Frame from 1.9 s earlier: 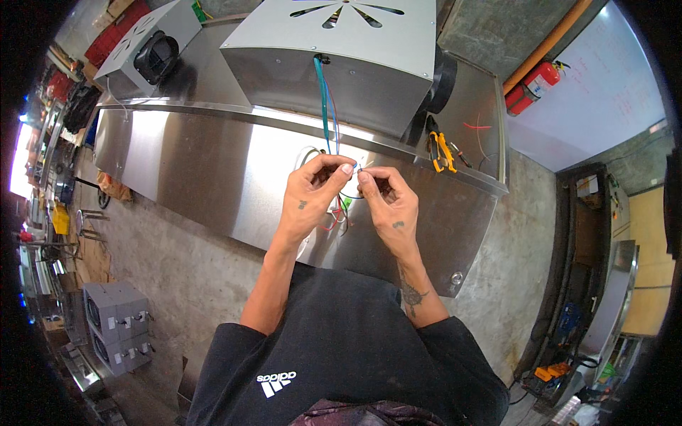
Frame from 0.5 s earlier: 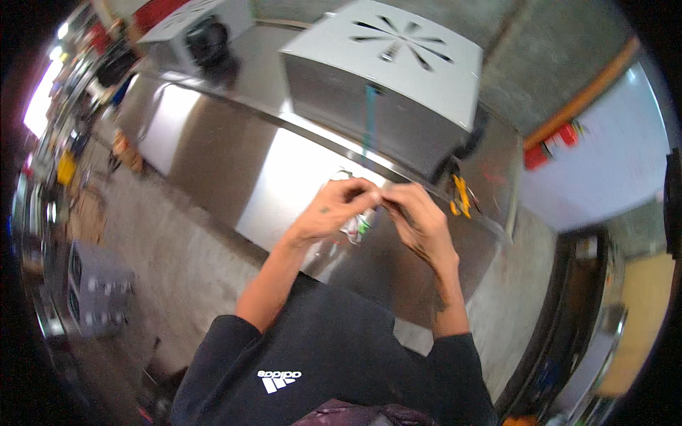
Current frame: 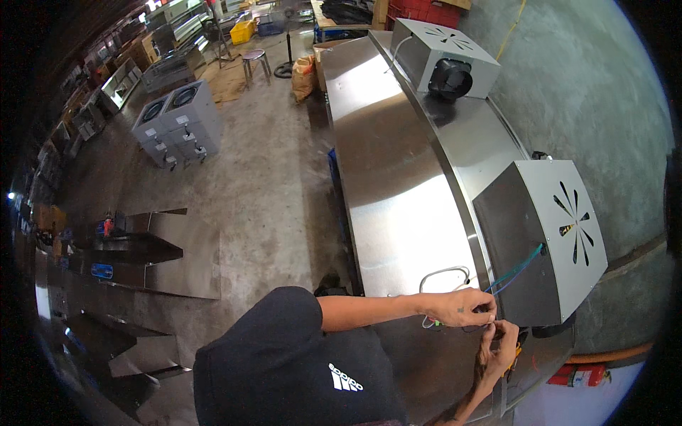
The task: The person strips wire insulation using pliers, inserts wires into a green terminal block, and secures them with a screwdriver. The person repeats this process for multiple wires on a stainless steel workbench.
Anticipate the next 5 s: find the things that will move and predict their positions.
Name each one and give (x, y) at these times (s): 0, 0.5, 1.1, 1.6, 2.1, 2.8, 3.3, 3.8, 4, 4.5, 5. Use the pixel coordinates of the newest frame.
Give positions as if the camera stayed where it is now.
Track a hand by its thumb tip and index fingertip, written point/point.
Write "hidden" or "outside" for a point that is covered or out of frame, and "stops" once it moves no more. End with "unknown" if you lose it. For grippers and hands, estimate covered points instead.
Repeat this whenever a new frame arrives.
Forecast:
bundle of blue and teal wires: (499, 285) (499, 288) (501, 272) stops
left hand: (492, 319)/(487, 318) (493, 323)/(488, 322) (487, 312)/(486, 305) (488, 309)/(487, 302) (492, 306)/(491, 300) (484, 304)/(486, 304) (486, 307)/(483, 307) (484, 314)/(482, 306) (486, 314)/(486, 308) (483, 308)/(483, 302) (487, 312)/(485, 308)
right hand: (489, 328)/(497, 323) (488, 334)/(497, 324) (490, 315)/(501, 310) (491, 312)/(500, 311) (492, 311)/(501, 311) (494, 317)/(502, 306) (487, 322)/(496, 311) (488, 320)/(492, 316) (490, 314)/(487, 314) (494, 316)/(499, 312) (488, 321)/(496, 314)

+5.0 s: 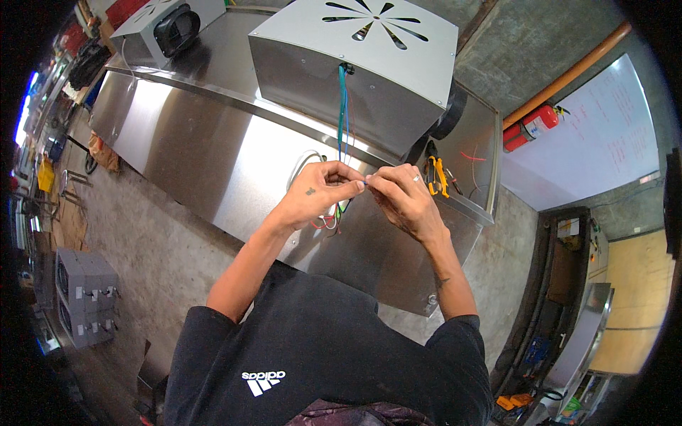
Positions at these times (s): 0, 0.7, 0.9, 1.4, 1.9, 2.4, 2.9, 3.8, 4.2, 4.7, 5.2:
bundle of blue and teal wires: (340, 146) (335, 143) (335, 141) (337, 143) (335, 144) (339, 143) (334, 142) (358, 144) (352, 148) (355, 159) (356, 154)
left hand: (363, 187)/(361, 183) (361, 187)/(362, 177) (354, 182)/(352, 175) (354, 184)/(352, 181) (359, 189)/(358, 180) (357, 182)/(354, 178) (356, 185)/(355, 175) (368, 193)/(370, 186) (369, 197)/(366, 185) (367, 205)/(369, 198) (374, 205)/(375, 194)
right hand: (376, 192)/(371, 181) (367, 189)/(369, 188) (370, 195)/(371, 177) (368, 192)/(366, 180) (368, 182)/(367, 186) (368, 185)/(370, 171) (363, 186)/(366, 182) (390, 194)/(379, 184) (382, 187)/(383, 183) (385, 197)/(388, 200) (388, 194)/(391, 197)

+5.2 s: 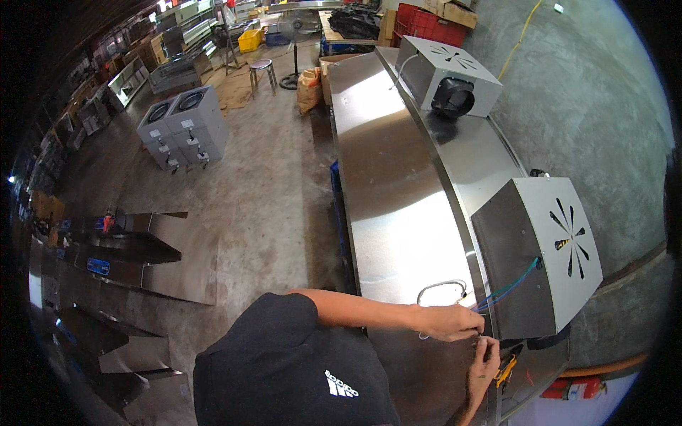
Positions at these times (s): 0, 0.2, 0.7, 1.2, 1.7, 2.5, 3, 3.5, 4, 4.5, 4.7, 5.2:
bundle of blue and teal wires: (492, 298) (491, 299) (493, 296) (490, 297) (491, 296) (493, 294) (492, 299) (492, 271) (488, 273) stops
green terminal block with cable: (438, 329) (438, 329) (438, 329) (438, 329) (438, 329) (438, 329) (438, 329) (438, 329) (457, 324) (465, 324) stops
left hand: (471, 338)/(477, 333) (473, 335)/(476, 332) (472, 333)/(475, 329) (463, 334)/(466, 330) (468, 334)/(474, 329) (471, 334)/(474, 328) (469, 341)/(472, 335) (469, 278)/(472, 273) (463, 298)/(467, 295) (456, 310)/(466, 309) stops
right hand: (482, 340)/(480, 343) (475, 343)/(484, 338) (478, 346)/(481, 334) (483, 334)/(478, 341) (479, 337)/(481, 334) (477, 335)/(479, 337) (479, 339)/(475, 344) (482, 340)/(481, 340) (451, 320)/(458, 322) (451, 320)/(467, 321) stops

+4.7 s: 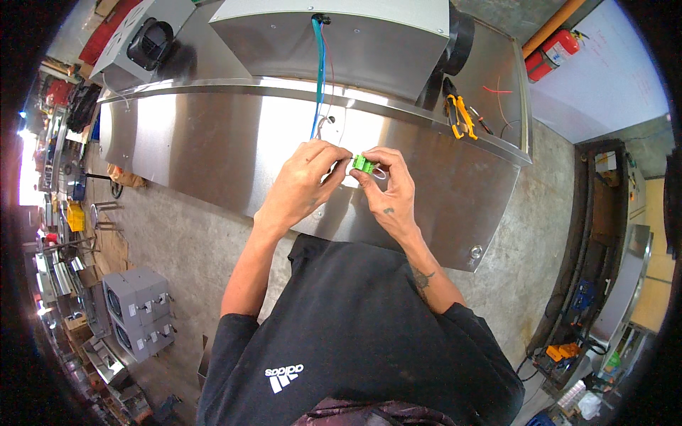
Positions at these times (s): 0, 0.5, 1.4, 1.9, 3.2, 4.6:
bundle of blue and teal wires: (317, 111) (317, 111) (317, 114) (320, 113) (324, 110) (331, 101)
green terminal block with cable: (363, 164) (363, 167) (365, 172) (369, 171) (372, 168) (374, 187)
right hand: (354, 173)/(366, 157) (357, 175)/(363, 158) (361, 179)/(364, 162) (365, 178)/(369, 161) (364, 176)/(372, 160) (359, 185)/(373, 175)

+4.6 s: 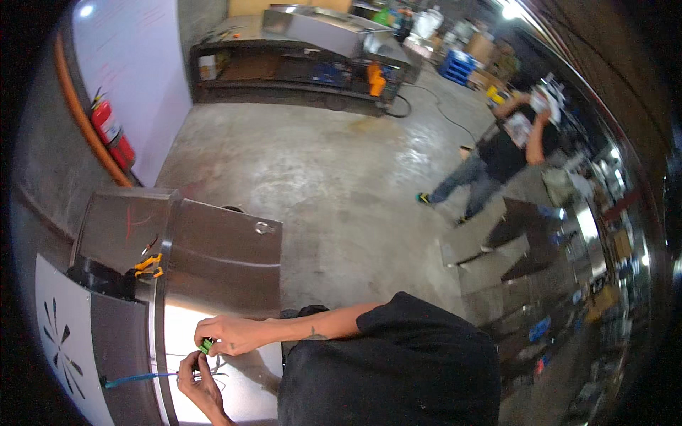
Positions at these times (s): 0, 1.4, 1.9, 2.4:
bundle of blue and teal wires: (158, 375) (143, 361) (162, 350) (161, 336)
green terminal block with cable: (206, 345) (199, 325) (195, 307) (197, 298)
left hand: (199, 358)/(197, 355) (202, 335)/(198, 331) (196, 320)/(193, 319) (198, 310)/(195, 310)
right hand: (215, 353)/(203, 343) (203, 328)/(193, 325) (199, 306)/(190, 305) (201, 302)/(192, 300)

